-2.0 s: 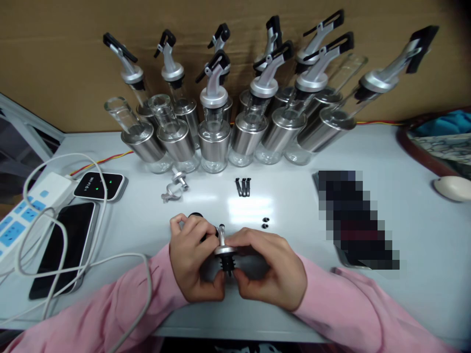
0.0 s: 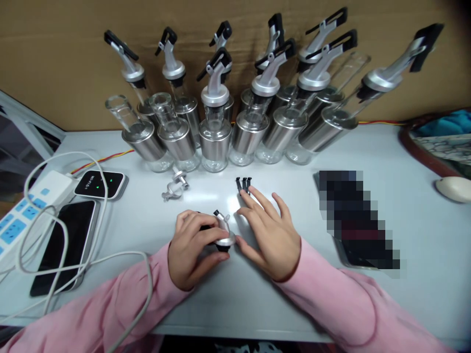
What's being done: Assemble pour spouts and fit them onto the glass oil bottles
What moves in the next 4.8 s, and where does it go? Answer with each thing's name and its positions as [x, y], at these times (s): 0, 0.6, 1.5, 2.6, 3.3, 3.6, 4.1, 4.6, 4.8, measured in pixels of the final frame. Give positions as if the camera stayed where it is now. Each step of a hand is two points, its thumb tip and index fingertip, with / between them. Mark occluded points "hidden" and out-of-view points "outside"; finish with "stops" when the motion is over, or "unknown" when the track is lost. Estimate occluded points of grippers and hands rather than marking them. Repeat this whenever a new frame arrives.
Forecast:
silver pour spout with black stopper: [224, 235] [222, 236] [216, 241] [219, 247] [218, 251] [217, 256] stops
black spout lever: [244, 184] [242, 215] [238, 216] [232, 232] [230, 236] [229, 241] [229, 243] [232, 245] [232, 240]
left hand: [223, 250]/[226, 236] [220, 249]/[222, 229] [210, 253]/[225, 219] [212, 258]/[230, 221] [215, 260]/[230, 227] [212, 267]/[230, 231] [215, 269]/[232, 232] [217, 269]/[232, 230] [217, 266]/[231, 226]
right hand: [239, 230]/[236, 217] [251, 219]/[244, 213] [249, 226]/[252, 233] [235, 243]/[243, 249] [228, 252]/[241, 257] [226, 259]/[239, 260] [227, 266]/[238, 257] [228, 271]/[226, 253] [231, 262]/[227, 253]

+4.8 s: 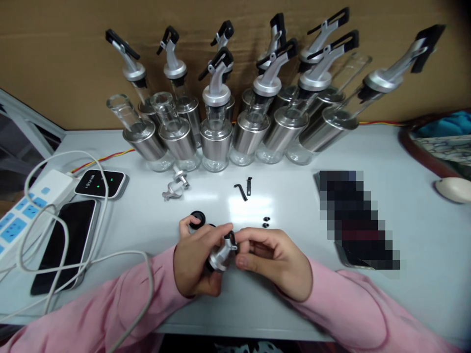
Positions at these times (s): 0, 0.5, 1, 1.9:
black spout lever: [233, 239] [230, 233] [232, 235] [239, 246]
left hand: [217, 265]/[232, 226] [220, 259]/[228, 220] [222, 260]/[230, 224] [227, 269]/[240, 230]
right hand: [232, 261]/[228, 253] [233, 249]/[233, 252] [234, 249]/[232, 255] [242, 261]/[220, 256]

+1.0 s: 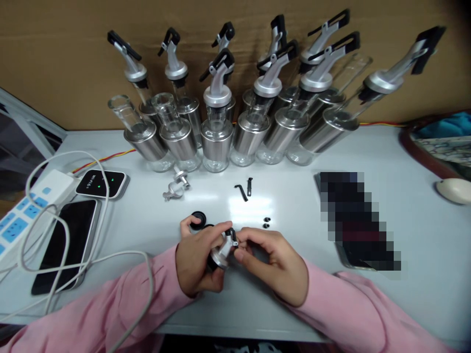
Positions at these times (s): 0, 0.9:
silver pour spout with black stopper: [222, 252] [224, 262]
black spout lever: [233, 235] [240, 246]
left hand: [223, 261]/[231, 224] [228, 270]/[241, 231]
right hand: [235, 250]/[233, 256] [243, 262]/[221, 256]

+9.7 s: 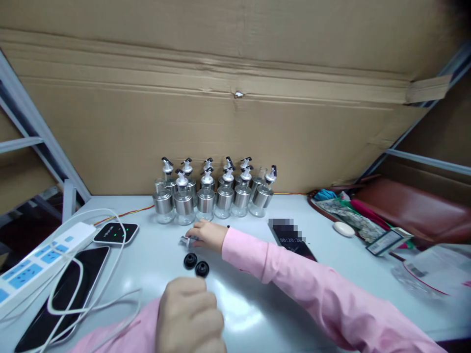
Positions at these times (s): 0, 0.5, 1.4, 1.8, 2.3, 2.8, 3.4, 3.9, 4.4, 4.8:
silver pour spout body: [190, 238] [201, 241] [223, 252] [223, 257] [223, 259] stops
small black spout cap: hidden hidden [250, 281] [250, 281] [250, 281] [250, 281] [250, 281] [241, 285] [234, 292] [239, 324]
left hand: outside [189, 231]/[188, 236] [224, 259]/[219, 252] [226, 264]/[217, 259] [233, 277]/[214, 259] [234, 291]/[211, 272] [233, 286]/[212, 271] [234, 286]/[211, 270] [231, 281]/[213, 270] [228, 274]/[212, 266]
right hand: [192, 245]/[186, 236] [207, 239]/[193, 237] [228, 244]/[224, 237] [228, 250]/[224, 246] [227, 253]/[229, 253] [245, 251]/[235, 248] [242, 248]/[237, 245] [235, 268]/[232, 258] [226, 248]/[227, 241] [232, 257]/[231, 246]

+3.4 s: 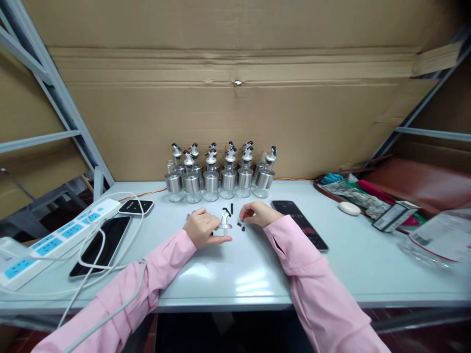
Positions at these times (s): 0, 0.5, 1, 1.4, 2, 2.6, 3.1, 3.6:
silver pour spout body: [225, 223] [225, 224] [224, 225] [223, 223] [222, 222] [224, 212] [226, 208] [219, 214]
small black spout cap: [239, 225] [235, 228] [224, 216] [224, 223] [227, 224] [232, 215] [234, 208] [227, 215]
black ribbed rubber stopper: [208, 235] [208, 235] [208, 235] [208, 235] [208, 235] [208, 235] [211, 220] [213, 221]
left hand: [232, 239]/[215, 232] [233, 241]/[214, 232] [231, 238]/[216, 231] [228, 234]/[215, 229] [227, 232]/[216, 226] [225, 238]/[216, 221] [223, 227]/[211, 218] [224, 229]/[213, 216]
right hand: [245, 221]/[240, 219] [237, 236]/[235, 228] [227, 213]/[229, 210] [231, 217]/[231, 211] [226, 212]/[219, 215] [227, 205]/[223, 208] [231, 198]/[228, 200] [225, 206]/[222, 206]

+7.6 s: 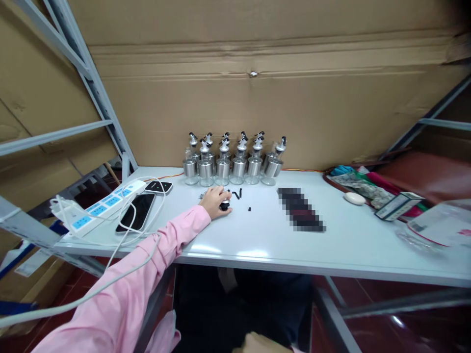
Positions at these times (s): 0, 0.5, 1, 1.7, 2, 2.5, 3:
right hand: outside outside outside [221, 270]/[225, 283] [225, 264]/[215, 281] unknown

